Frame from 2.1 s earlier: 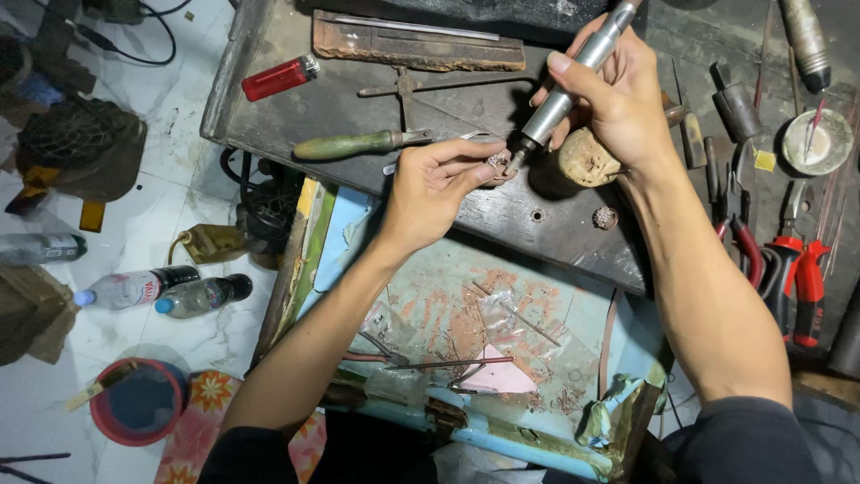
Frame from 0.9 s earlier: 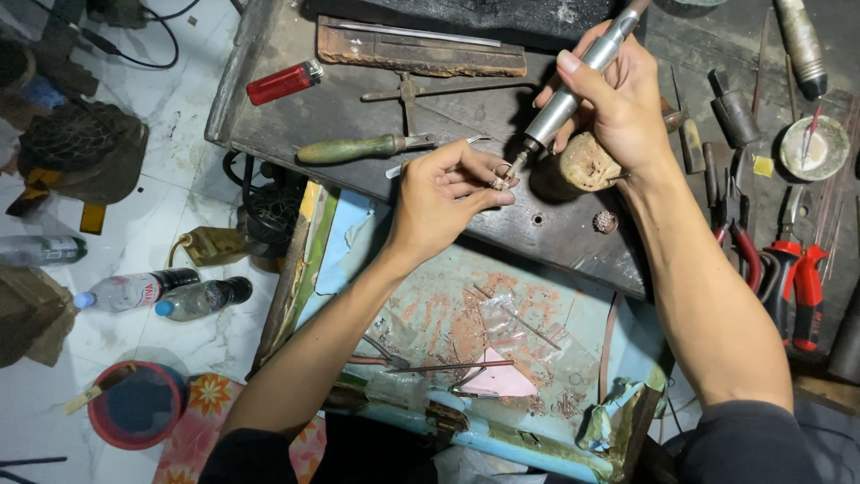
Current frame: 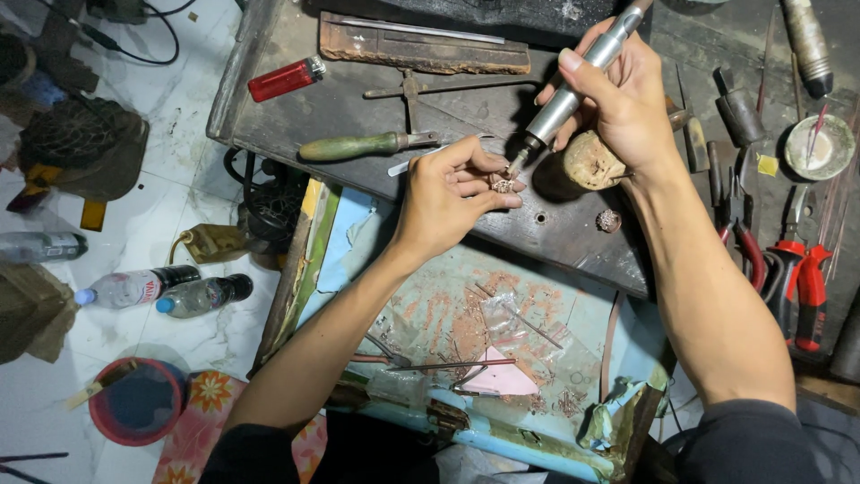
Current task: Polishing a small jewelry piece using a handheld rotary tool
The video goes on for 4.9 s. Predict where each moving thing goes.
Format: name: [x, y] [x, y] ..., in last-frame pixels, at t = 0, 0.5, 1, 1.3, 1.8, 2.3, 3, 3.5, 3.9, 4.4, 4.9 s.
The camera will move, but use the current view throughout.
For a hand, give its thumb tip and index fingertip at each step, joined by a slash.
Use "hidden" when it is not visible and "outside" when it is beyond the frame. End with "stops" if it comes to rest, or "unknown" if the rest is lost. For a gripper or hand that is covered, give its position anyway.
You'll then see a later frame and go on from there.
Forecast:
silver rotary tool handpiece: [582, 79] [580, 81] [577, 82] [577, 83] [578, 81] [579, 82] [568, 82] [551, 71] [545, 80] stops
small ornate copper ring: [503, 183] [503, 183] [501, 182] [501, 181] [501, 182] [501, 181] [500, 165] [464, 174] [473, 169] stops
left hand: [519, 203]/[491, 182] [517, 202]/[486, 183] [518, 202]/[483, 182] [518, 202]/[485, 182] [515, 203]/[500, 178] [518, 202]/[507, 171] [509, 182]/[506, 150] [474, 188]/[461, 157] [492, 182]/[472, 160] [489, 182]/[471, 169] [483, 180]/[474, 164]
right hand: [559, 59]/[578, 56] [556, 62]/[575, 59] [550, 69]/[572, 63] [550, 69]/[571, 64] [555, 64]/[575, 62] [555, 63]/[577, 59] [556, 98]/[567, 55] [539, 100]/[544, 52] [527, 102]/[543, 66] [522, 106]/[547, 88] [522, 99]/[552, 88]

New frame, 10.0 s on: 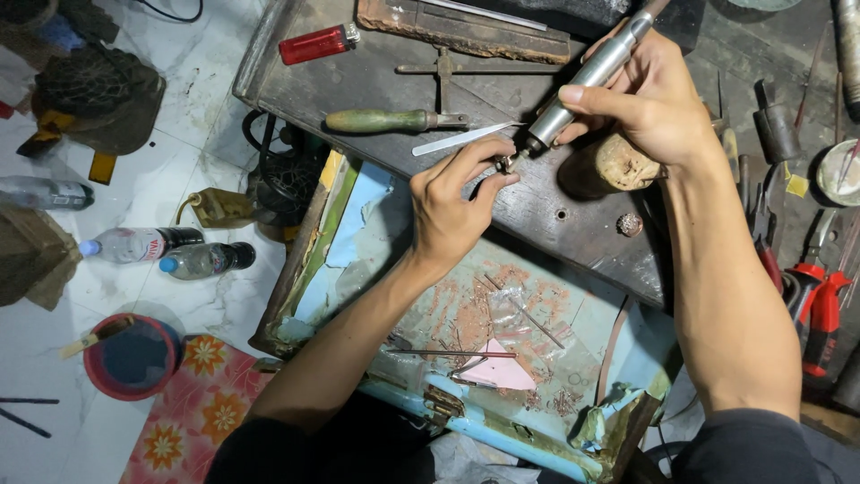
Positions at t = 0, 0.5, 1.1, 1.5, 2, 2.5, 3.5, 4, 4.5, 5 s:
small ornate copper ring: [505, 164] [503, 165] [504, 164] [505, 163] [516, 180] [511, 169] [499, 160] stops
left hand: [516, 171]/[511, 152] [515, 170]/[509, 152] [514, 169]/[508, 153] [512, 167]/[511, 145] [534, 204]/[527, 193] [518, 186]/[499, 172] [487, 167]/[480, 128] [501, 174]/[495, 141] [506, 176]/[503, 163] [500, 175]/[477, 132]
right hand: [558, 98]/[588, 89] [559, 98]/[590, 85] [561, 94]/[592, 77] [574, 86]/[601, 53] [574, 88]/[601, 55] [576, 87]/[600, 55] [575, 98]/[592, 61] stops

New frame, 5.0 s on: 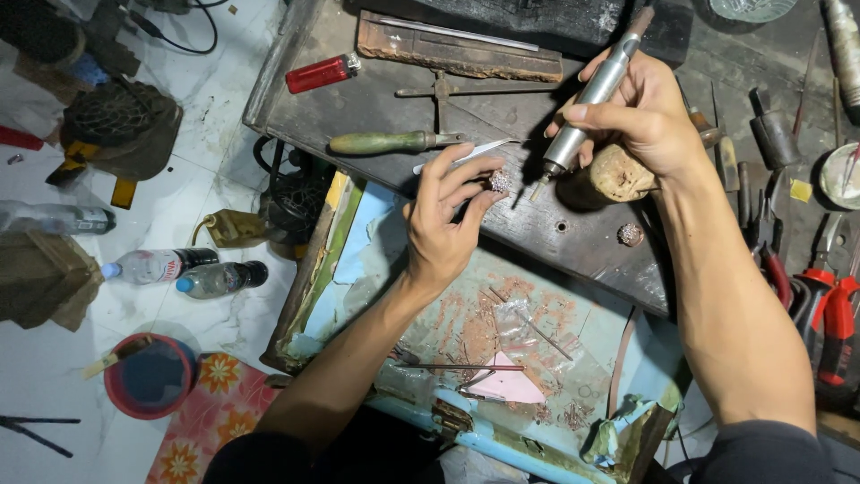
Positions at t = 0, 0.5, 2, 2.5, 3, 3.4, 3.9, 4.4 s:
left hand: [495, 190]/[471, 151] [505, 194]/[479, 150] [505, 195]/[493, 156] [505, 195]/[491, 153] [499, 192]/[492, 156] [504, 195]/[495, 170] [496, 188]/[503, 166] [497, 191]/[506, 162]

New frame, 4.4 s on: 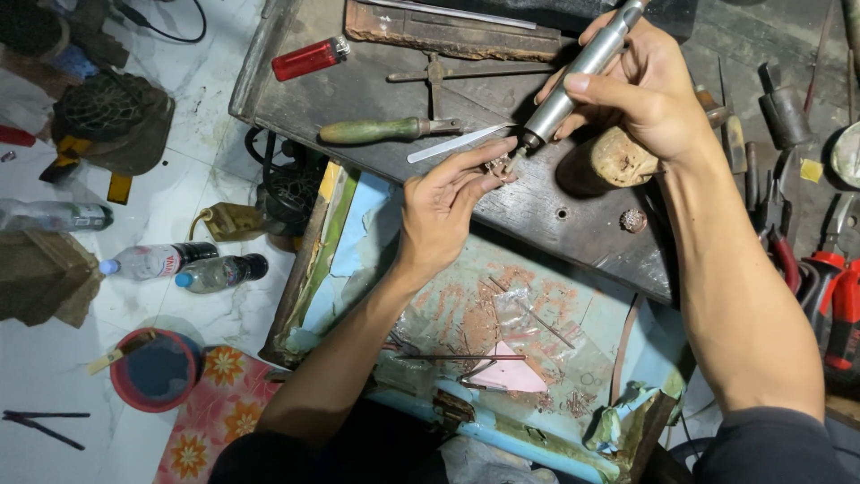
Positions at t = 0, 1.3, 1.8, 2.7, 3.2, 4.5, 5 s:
small ornate copper ring: [499, 168] [499, 170] [500, 173] [500, 171] [498, 163] [496, 167] [481, 169]

